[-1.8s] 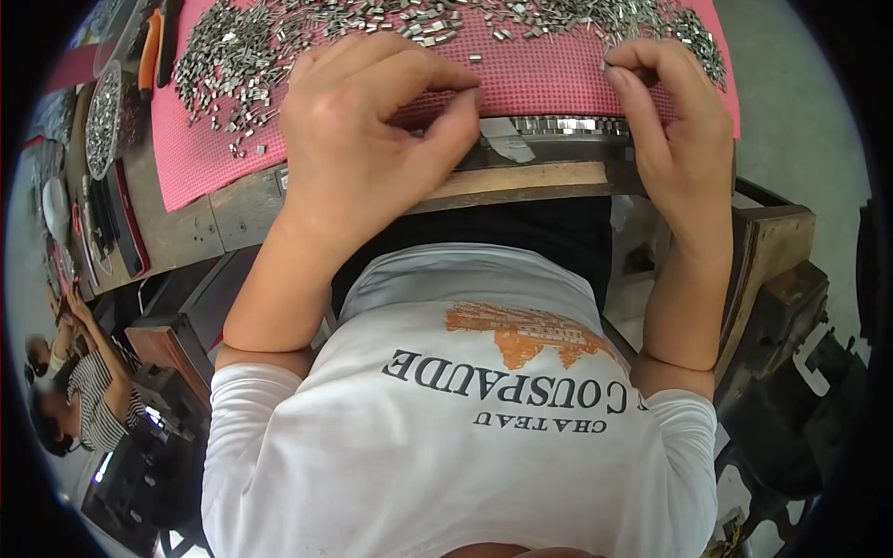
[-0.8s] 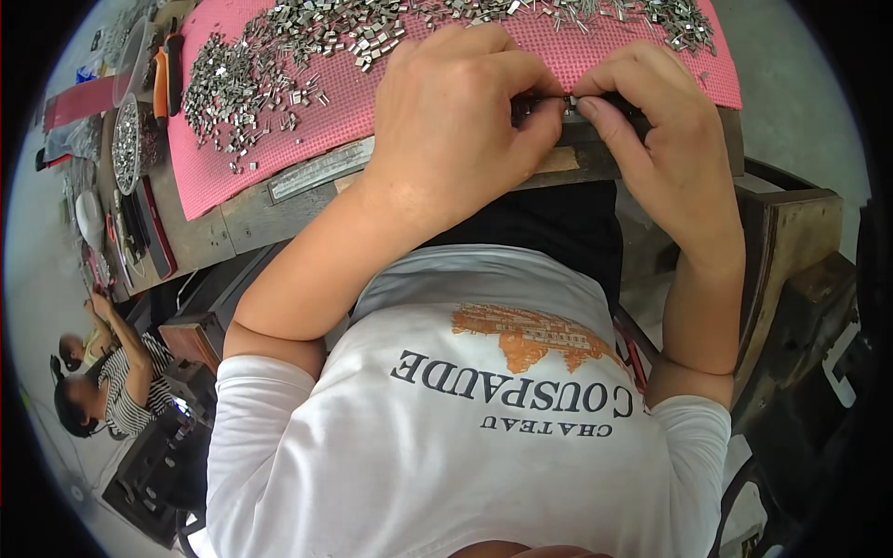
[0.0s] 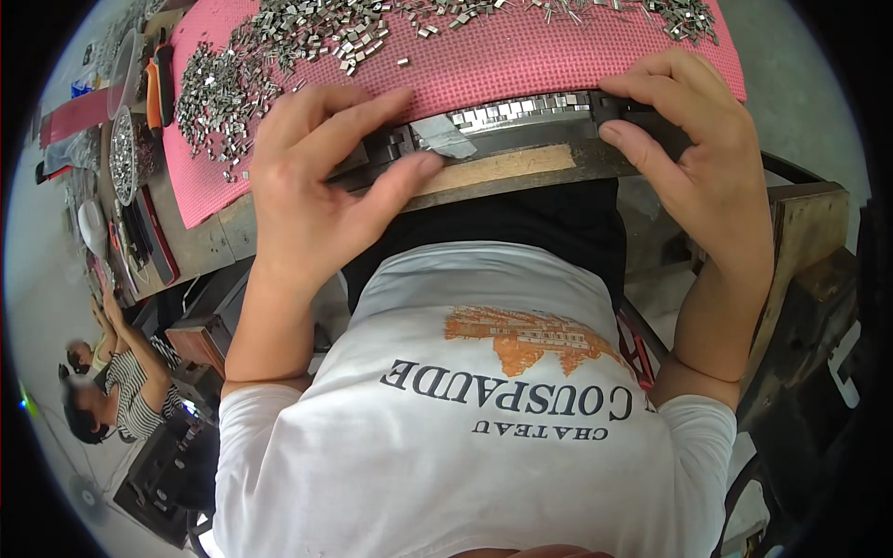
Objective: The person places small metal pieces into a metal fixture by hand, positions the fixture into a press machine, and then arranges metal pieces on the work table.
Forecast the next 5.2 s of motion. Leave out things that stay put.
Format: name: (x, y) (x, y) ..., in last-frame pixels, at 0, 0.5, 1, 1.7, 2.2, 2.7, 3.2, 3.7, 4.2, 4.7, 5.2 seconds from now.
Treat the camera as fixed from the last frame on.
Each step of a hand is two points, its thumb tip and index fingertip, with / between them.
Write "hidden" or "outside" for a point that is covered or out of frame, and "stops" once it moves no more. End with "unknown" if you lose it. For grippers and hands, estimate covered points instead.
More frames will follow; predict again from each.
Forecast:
hinged metal fixture: (500, 128) (499, 131) (507, 135) (456, 125) (461, 138) (550, 111) (526, 125) (520, 135) (481, 150) stops
left hand: (426, 160)/(406, 102) (418, 181)/(394, 132) (416, 176)/(404, 139) (272, 200)/(244, 190) (297, 284)/(238, 361) (507, 119)/(538, 83) (494, 150)/(516, 81) (483, 150)/(483, 103) (430, 32)/(442, 13) (472, 21)/(456, 2) (537, 26)/(507, 13)
right hand: (625, 127)/(616, 86) (614, 134)/(617, 89) (606, 150)/(621, 111) (588, 127)/(597, 82) (580, 130)/(594, 86) (595, 138)/(646, 79) (594, 173)/(616, 135) (714, 90)/(712, 63) (729, 84)/(729, 70) (733, 82)/(733, 68) (754, 78)/(754, 62)

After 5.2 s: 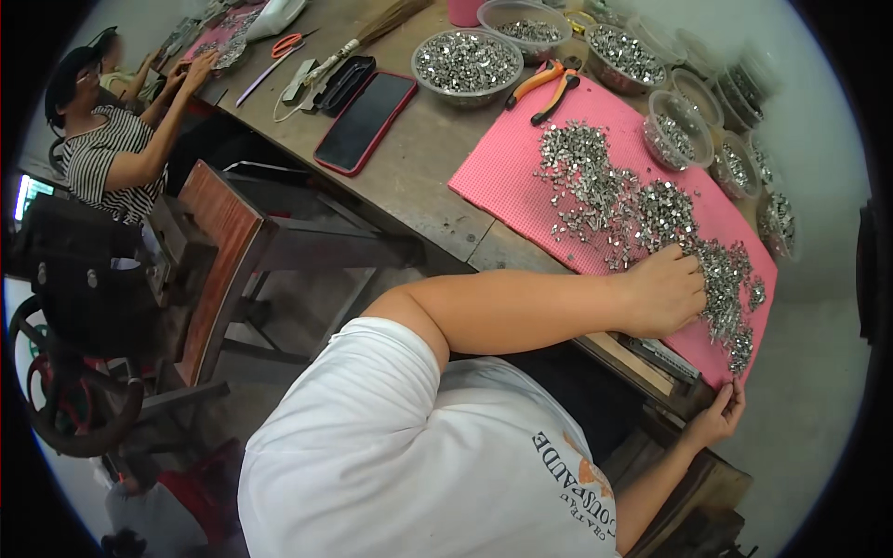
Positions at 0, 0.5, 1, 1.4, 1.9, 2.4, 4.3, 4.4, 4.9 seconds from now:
left hand: (690, 322)/(685, 307) (684, 337)/(676, 323) (676, 311)/(681, 303) (658, 281)/(668, 287) (644, 290)/(665, 293) (639, 288)/(656, 285) (653, 348)/(659, 348) (651, 348)/(658, 349) (648, 355)/(661, 358)
right hand: (730, 387)/(735, 379) (732, 388)/(735, 380) (725, 384)/(729, 376) (717, 375)/(721, 370) (712, 373)/(716, 367) (681, 371)/(685, 366) (669, 378)/(680, 363) (669, 378)/(679, 364) (664, 395)/(680, 374)

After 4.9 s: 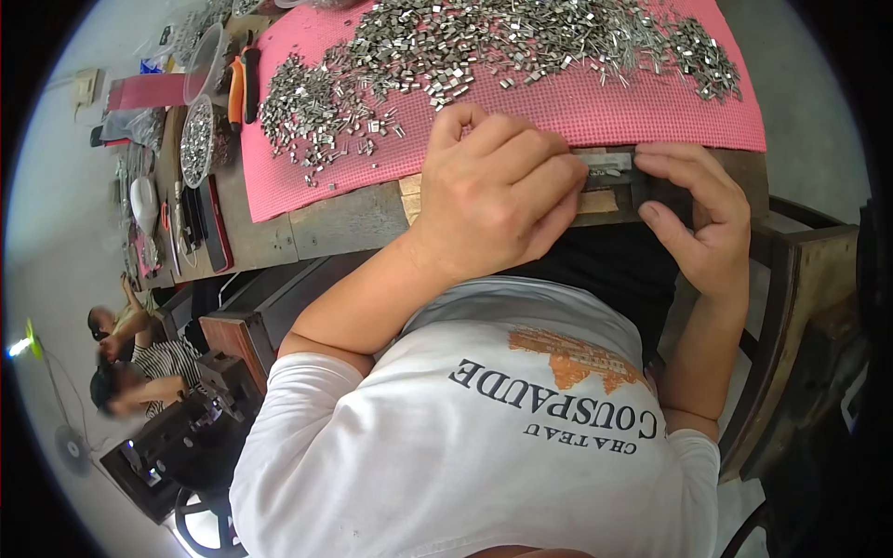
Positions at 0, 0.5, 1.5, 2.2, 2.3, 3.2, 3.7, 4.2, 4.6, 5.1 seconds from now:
hinged metal fixture: (597, 170) (550, 169) (586, 151) (586, 151) (586, 151) (532, 172) (528, 176) (547, 172) (585, 171) (587, 170)
left hand: (560, 175)/(573, 167) (503, 82)/(516, 63) (572, 61)/(565, 42) (542, 65)/(535, 57) (532, 73)/(527, 63) (465, 123)/(469, 113) (455, 136)/(459, 123) (519, 154)/(518, 146) (555, 172)/(559, 167) (556, 168)/(563, 165)
right hand: (648, 206)/(644, 163) (656, 205)/(657, 159) (593, 29)/(586, 19) (574, 40)/(570, 33) (571, 41)/(566, 33) (620, 177)/(619, 167) (605, 176)/(609, 169) (601, 180)/(602, 166) (616, 168)/(616, 114) (616, 163)/(612, 114)

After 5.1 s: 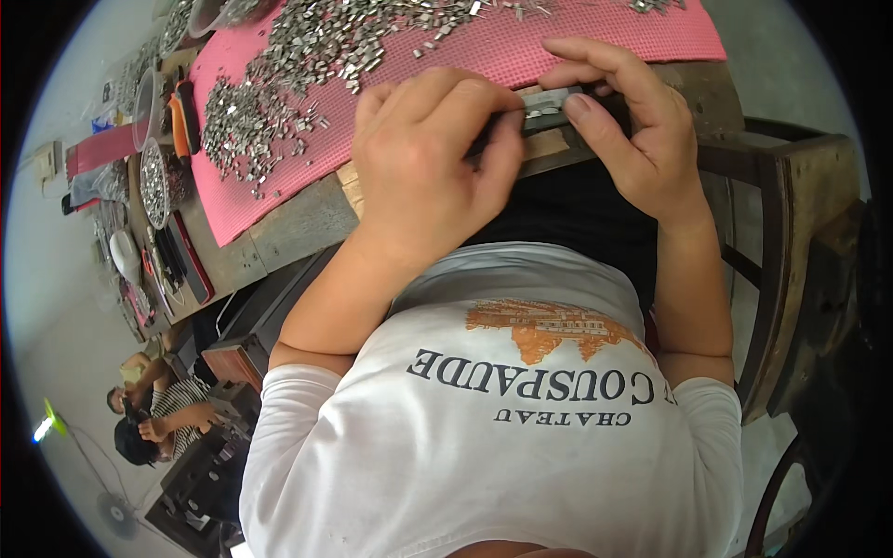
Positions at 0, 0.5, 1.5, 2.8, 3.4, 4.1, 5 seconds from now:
hinged metal fixture: (536, 112) (559, 105) (545, 105) (443, 136) (476, 123) (463, 125) (447, 139)
left hand: (506, 119)/(511, 113) (535, 148)/(539, 101) (345, 120)/(326, 115) (387, 135)/(380, 129) (440, 134)/(437, 125) (379, 133)/(353, 105) (321, 139)/(312, 139)
right hand: (572, 99)/(554, 45) (614, 90)/(593, 39) (361, 90)/(350, 87) (490, 121)/(478, 113) (513, 117)/(482, 88) (513, 106)/(482, 86) (344, 82)/(366, 70)

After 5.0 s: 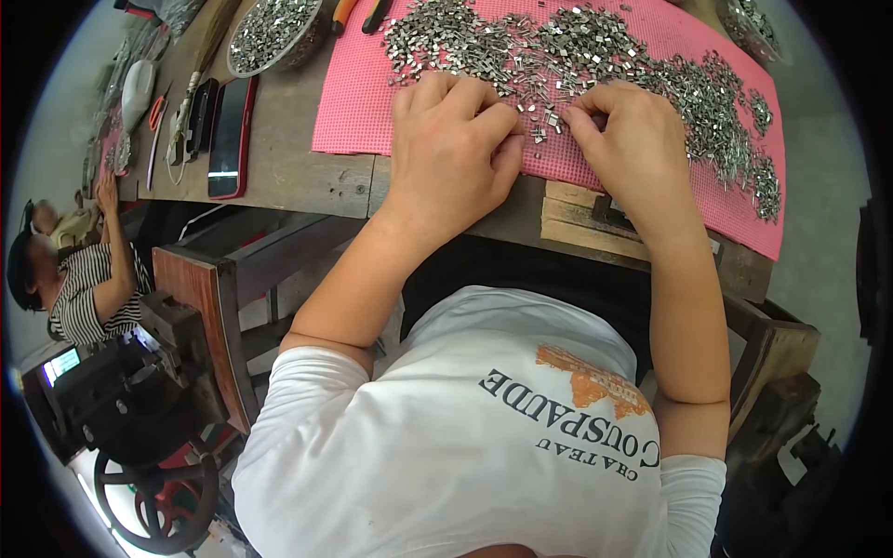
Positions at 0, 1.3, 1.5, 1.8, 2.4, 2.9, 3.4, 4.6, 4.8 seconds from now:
hinged metal fixture: (617, 218) (646, 222) (645, 223) (641, 222) (641, 222) (637, 213) (607, 206) stops
small silver metal link: hidden hidden hidden hidden hidden hidden hidden (610, 128) (672, 182)
left hand: (514, 134)/(511, 129) (636, 217)/(642, 213) (637, 219)/(644, 214) (634, 217)/(640, 214) (632, 214)/(645, 208) (466, 153)/(472, 131) (527, 118)/(537, 106) (507, 119)/(504, 104) (522, 136)/(527, 122)
right hand: (570, 109)/(586, 115) (675, 236)/(679, 225) (672, 233)/(679, 223) (667, 231)/(672, 223) (667, 233)/(674, 221) (668, 209)/(672, 192) (579, 117)/(572, 100) (620, 136)/(618, 120) (680, 183)/(676, 172)

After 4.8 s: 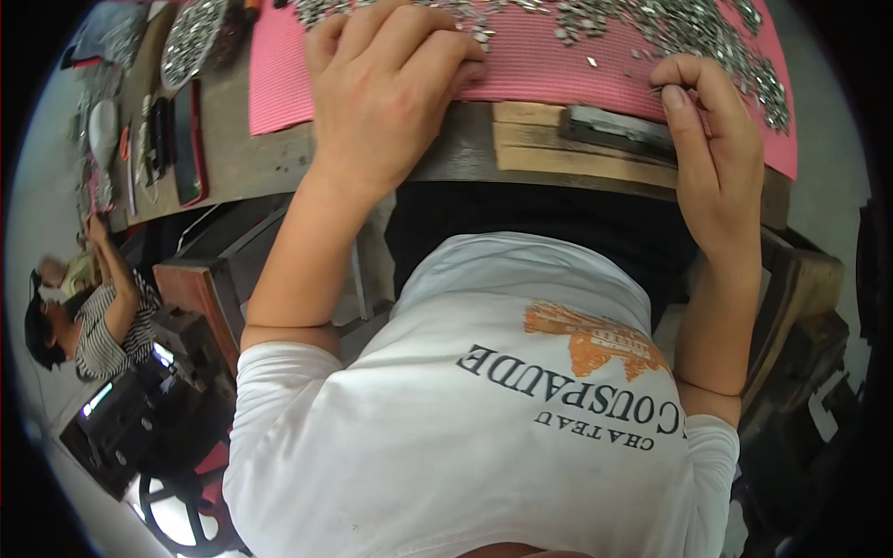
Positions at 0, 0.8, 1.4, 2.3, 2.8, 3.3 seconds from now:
hinged metal fixture: (625, 133) (619, 134) (627, 127) (712, 177) stops
left hand: (467, 67)/(467, 50) (457, 95)/(462, 77) (597, 94)/(604, 87) (696, 170)/(687, 147) stops
right hand: (666, 88)/(658, 77) (688, 150)/(688, 145) (686, 146)/(689, 138) (716, 157)/(714, 139) stops

